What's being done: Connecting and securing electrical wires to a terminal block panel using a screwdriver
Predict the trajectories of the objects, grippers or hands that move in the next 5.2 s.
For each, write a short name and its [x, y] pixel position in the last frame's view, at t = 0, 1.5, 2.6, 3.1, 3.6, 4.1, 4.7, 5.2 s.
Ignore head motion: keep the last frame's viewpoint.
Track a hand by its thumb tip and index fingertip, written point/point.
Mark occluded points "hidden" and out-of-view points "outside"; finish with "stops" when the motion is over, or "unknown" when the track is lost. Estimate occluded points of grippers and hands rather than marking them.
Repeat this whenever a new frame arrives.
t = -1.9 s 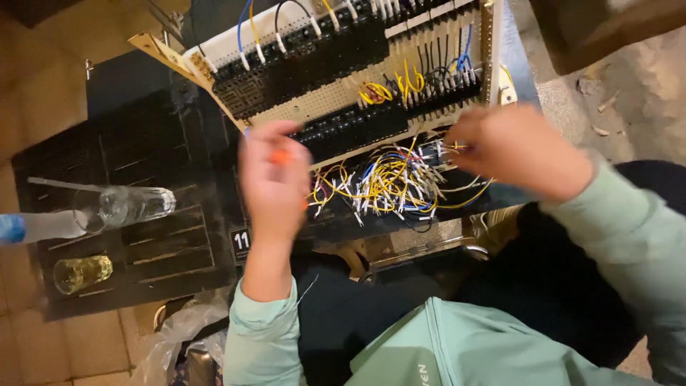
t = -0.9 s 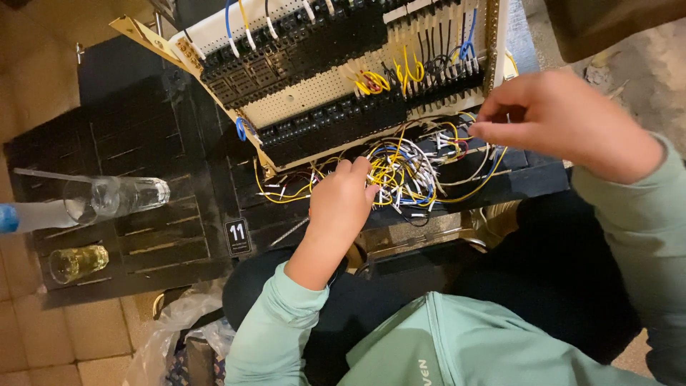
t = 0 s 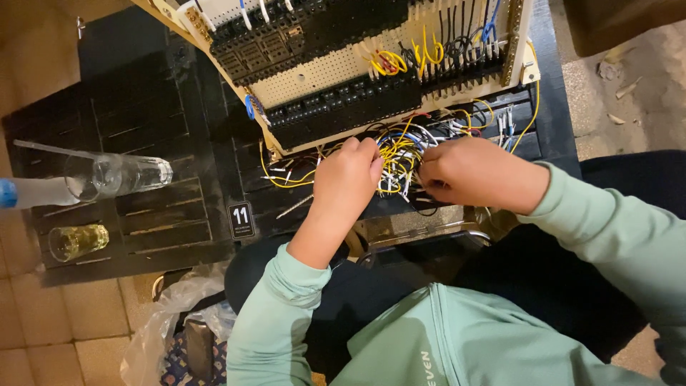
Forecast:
orange and blue screwdriver: [309, 199] [301, 199] [326, 160] [282, 229] [303, 206] [331, 166] [355, 166] [246, 124]
short yellow wire with white ends: hidden hidden hidden hidden [384, 136] [365, 125] [376, 109] [372, 103]
tangled bunch of colored wires: [403, 163] [394, 166] [380, 168] [381, 172] [402, 173] [402, 173] [402, 170] [378, 172]
left hand: [379, 161]/[370, 161] [368, 165]/[361, 164] [339, 155]/[334, 152] [342, 160]/[332, 154] [378, 159]/[374, 154] [365, 145]/[367, 140] [383, 147]/[384, 135] [247, 124]/[229, 83]
right hand: [428, 191]/[435, 183] [417, 159]/[415, 155] [400, 158]/[399, 153] [375, 155]/[383, 153] [399, 129]/[401, 120] [391, 148]/[382, 132] [367, 62]/[354, 57] [362, 79]/[356, 61]

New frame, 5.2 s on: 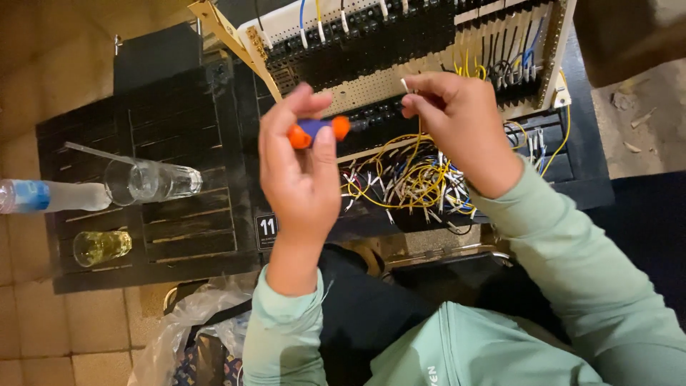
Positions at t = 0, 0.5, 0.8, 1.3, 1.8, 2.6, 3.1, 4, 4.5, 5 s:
orange and blue screwdriver: [319, 131] [370, 124] [374, 122] [421, 143] [403, 104] [411, 109] [419, 112] [421, 124] [409, 115] [409, 93]
short yellow wire with white ends: [418, 120] [408, 84] [408, 82] [400, 85] [404, 85] [405, 86] [407, 86] hidden hidden hidden
left hand: [322, 131]/[308, 93] [387, 134]/[374, 113] [390, 132]/[385, 110] [438, 160]/[475, 126] [423, 121]/[431, 89] [436, 131]/[407, 66] [418, 132]/[417, 77] [448, 128]/[418, 82] [429, 137]/[444, 130] [401, 147]/[428, 114]
right hand: [410, 98]/[405, 81] [411, 86]/[408, 85] [415, 85]/[408, 87] [409, 98]/[413, 108] [409, 97]/[415, 118] [411, 89]/[403, 96] [410, 86]/[405, 99] [402, 84]/[404, 104] [397, 84]/[400, 95] [398, 87]/[400, 102]

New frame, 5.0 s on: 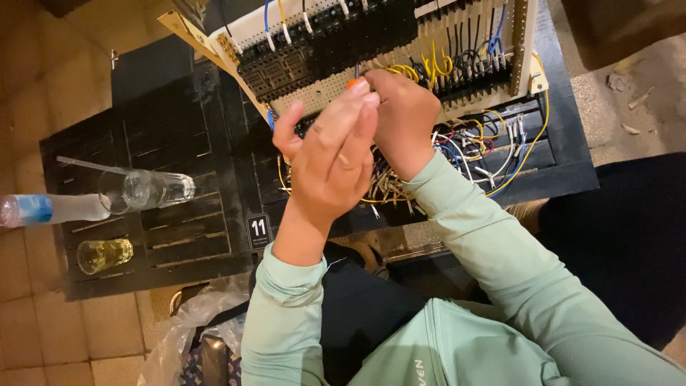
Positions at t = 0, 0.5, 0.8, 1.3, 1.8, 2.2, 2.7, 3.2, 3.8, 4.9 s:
orange and blue screwdriver: [353, 88] [363, 112] [360, 110] [354, 108] [362, 109] [355, 92] [357, 91] [338, 104] [321, 115] [327, 100]
short yellow wire with white ends: hidden hidden hidden hidden hidden hidden hidden [367, 95] [355, 67] [349, 76]
left hand: [353, 141]/[372, 107] [380, 148]/[385, 102] [371, 163]/[371, 101] [380, 133]/[381, 101] [371, 111]/[391, 106] [363, 131]/[387, 110] [365, 130]/[388, 106] [283, 116]/[290, 90] [338, 91]/[340, 89] [348, 78]/[351, 70]
right hand: [364, 83]/[368, 97] [372, 88]/[379, 103] [368, 80]/[371, 101] [362, 82]/[369, 95] [369, 91]/[375, 105] [367, 80]/[371, 104] [375, 87]/[383, 107] [364, 117]/[365, 113] [371, 69]/[373, 73] [363, 85]/[356, 74]

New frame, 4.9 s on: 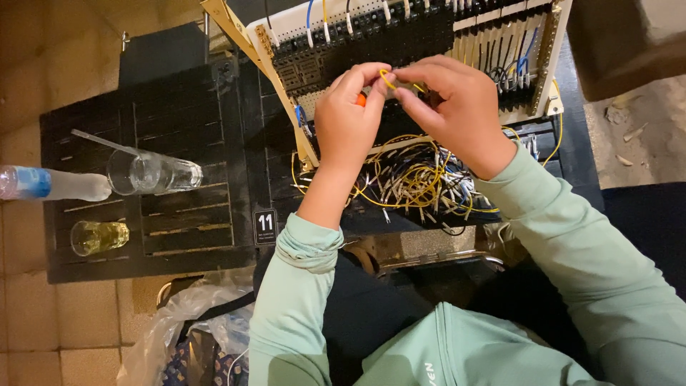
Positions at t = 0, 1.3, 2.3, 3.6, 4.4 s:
orange and blue screwdriver: [361, 100] hidden [366, 115] hidden hidden
short yellow wire with white ends: [386, 78] [387, 66] [412, 82] [394, 90] [402, 91]
left hand: [385, 80]/[388, 72] [388, 91]/[388, 94] [399, 93]/[407, 81] [393, 113]/[387, 120] [393, 109]/[395, 106]
right hand: [400, 88]/[395, 77] [395, 60]/[394, 73] [404, 110]/[412, 89] [387, 68]/[387, 76] [387, 74]/[389, 67]

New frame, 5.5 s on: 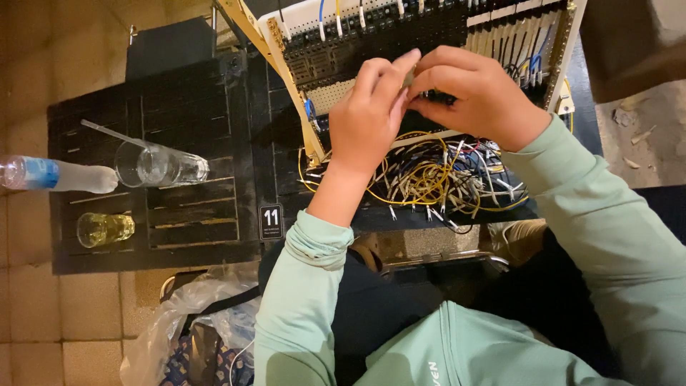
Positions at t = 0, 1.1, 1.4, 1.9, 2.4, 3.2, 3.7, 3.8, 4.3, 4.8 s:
short yellow wire with white ends: [408, 79] [414, 69] [418, 64] [412, 71] [412, 70] [410, 84] [415, 83] [416, 83] [415, 87] [413, 88]
left hand: [399, 83]/[413, 55] [401, 93]/[411, 73] [411, 87]/[414, 78] [412, 83]/[410, 79] [413, 83]/[411, 79] [404, 98]/[416, 72] [407, 93]/[419, 66] [411, 91]/[419, 71] [403, 97]/[420, 69] [404, 94]/[410, 83]
right hand: [409, 100]/[411, 92] [416, 78]/[419, 76] [425, 72]/[424, 65] [426, 80]/[419, 62] [426, 80]/[423, 61] [423, 92]/[421, 77] [423, 95]/[426, 71] [423, 94]/[426, 71] [421, 93]/[414, 75] [425, 94]/[412, 75]

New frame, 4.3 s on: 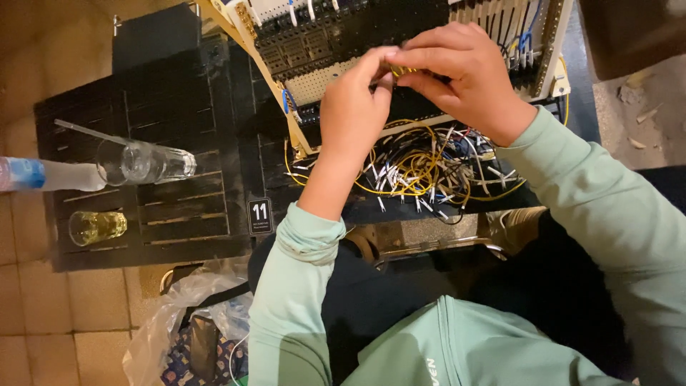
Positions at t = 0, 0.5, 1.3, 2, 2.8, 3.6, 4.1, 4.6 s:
orange and blue screwdriver: hidden hidden [375, 127] [386, 138] [403, 138] [364, 158] [349, 167] [332, 181]
short blue wire with white ends: hidden hidden hidden hidden hidden [392, 156] [388, 150] [378, 172]
left hand: [381, 83]/[397, 52] [383, 80]/[389, 67] [390, 160]/[393, 158] [406, 162]/[413, 147] [420, 173]/[448, 170] [389, 174]/[374, 165] [373, 170]/[372, 172] [358, 186]/[363, 188]
right hand: [399, 78]/[389, 59] [402, 80]/[388, 59] [389, 98]/[398, 77] [398, 92]/[398, 69] [400, 90]/[397, 65] [419, 170]/[420, 169] [420, 170]/[420, 169] [398, 152]/[382, 131]

